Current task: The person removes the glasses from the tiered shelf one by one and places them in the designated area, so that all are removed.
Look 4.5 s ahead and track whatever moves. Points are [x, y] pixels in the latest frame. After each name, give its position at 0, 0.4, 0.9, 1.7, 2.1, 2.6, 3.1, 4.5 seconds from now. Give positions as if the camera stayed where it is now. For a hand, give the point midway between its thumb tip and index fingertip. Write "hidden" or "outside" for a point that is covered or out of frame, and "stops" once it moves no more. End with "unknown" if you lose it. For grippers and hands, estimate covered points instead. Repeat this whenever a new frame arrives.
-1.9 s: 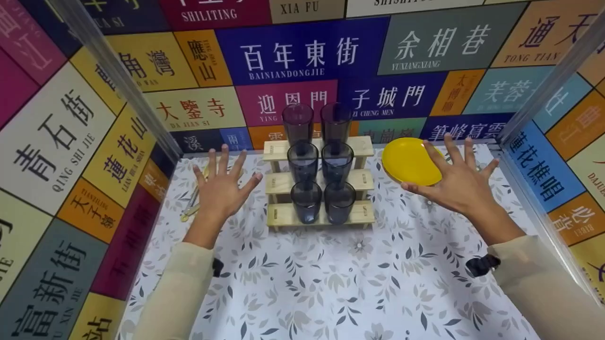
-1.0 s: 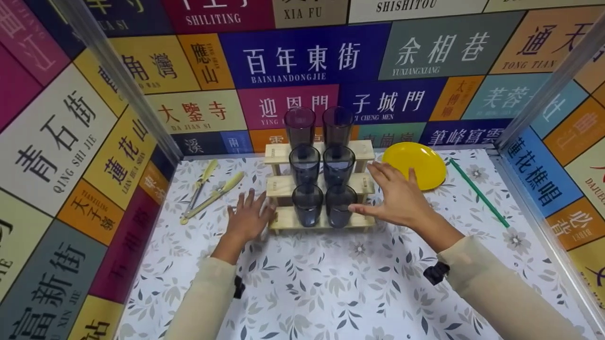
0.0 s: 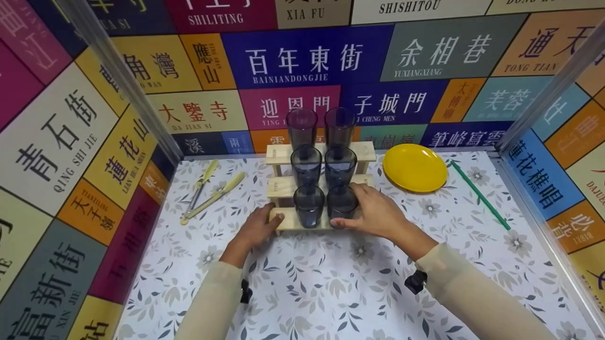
smoky blue glass: [342, 206] [342, 206] [340, 206] [341, 205] [345, 204] [357, 203] [371, 199] [403, 199]
right hand: [346, 199] [346, 197] [342, 197] [340, 197] [344, 195] [356, 193] [370, 190] [405, 186]

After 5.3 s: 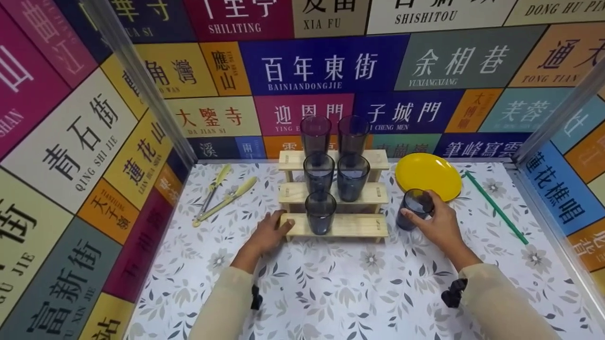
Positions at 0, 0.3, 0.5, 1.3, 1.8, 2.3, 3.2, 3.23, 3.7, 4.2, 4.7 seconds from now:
right hand: [418, 196] [419, 196] [418, 196] [418, 196] [420, 197] [421, 195] [411, 193] [410, 193] [395, 197] [377, 204] [358, 208]

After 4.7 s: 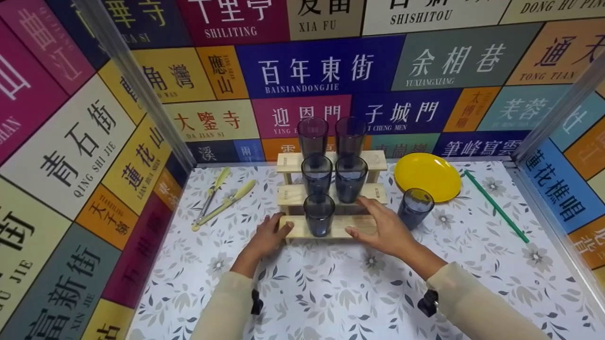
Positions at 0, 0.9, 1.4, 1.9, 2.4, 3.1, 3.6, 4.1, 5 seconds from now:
smoky blue glass: [320, 214] [320, 214] [319, 214] [319, 214] [319, 214] [323, 213] [330, 212] [342, 212] [365, 211]
right hand: [357, 210] [330, 206] [324, 204] [322, 203] [321, 204] [324, 203] [331, 202] [342, 202] [366, 201]

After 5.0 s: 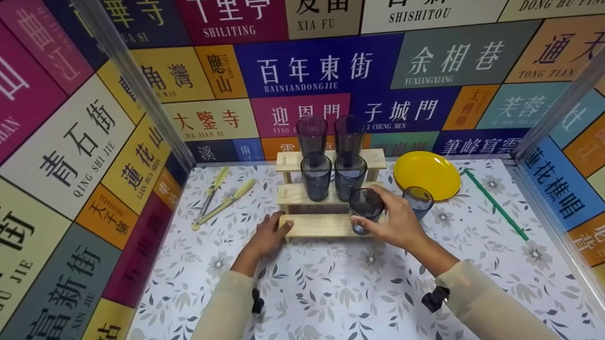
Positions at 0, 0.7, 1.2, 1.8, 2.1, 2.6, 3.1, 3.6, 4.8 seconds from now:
smoky blue glass: [365, 210] [385, 210] [409, 216] [441, 220] [450, 215] [448, 206] [445, 204] [443, 204] [439, 204]
right hand: [365, 200] [386, 200] [408, 208] [440, 209] [450, 203] [451, 193] [447, 193] [445, 192] [408, 166]

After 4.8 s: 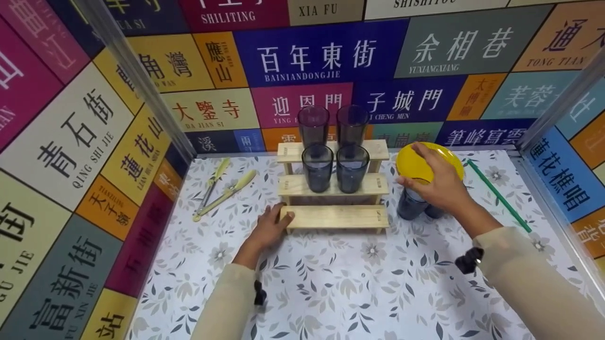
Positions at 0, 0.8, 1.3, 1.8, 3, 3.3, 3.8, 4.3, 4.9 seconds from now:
smoky blue glass: [352, 168] [352, 168] [352, 168] [354, 171] [360, 168] [369, 169] [386, 174] [397, 183] [407, 196]
right hand: [411, 157] [358, 156] [356, 156] [355, 158] [358, 155] [369, 155] [386, 164] [398, 171] [408, 186]

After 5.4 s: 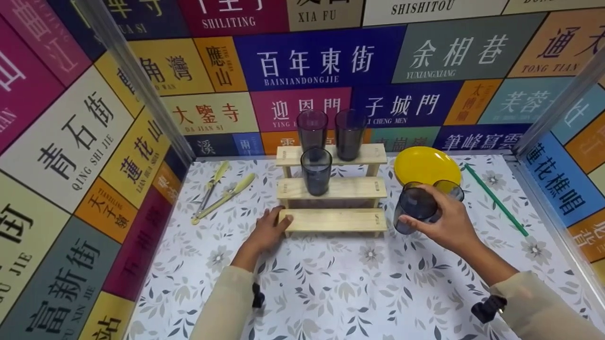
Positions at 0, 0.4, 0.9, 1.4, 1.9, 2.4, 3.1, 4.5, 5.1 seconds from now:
smoky blue glass: [414, 209] [419, 218] [423, 221] [423, 228] [423, 230] [421, 228] [421, 227] [413, 228] [413, 228]
right hand: [413, 200] [418, 208] [423, 211] [423, 219] [424, 220] [423, 216] [424, 214] [352, 160] [327, 159]

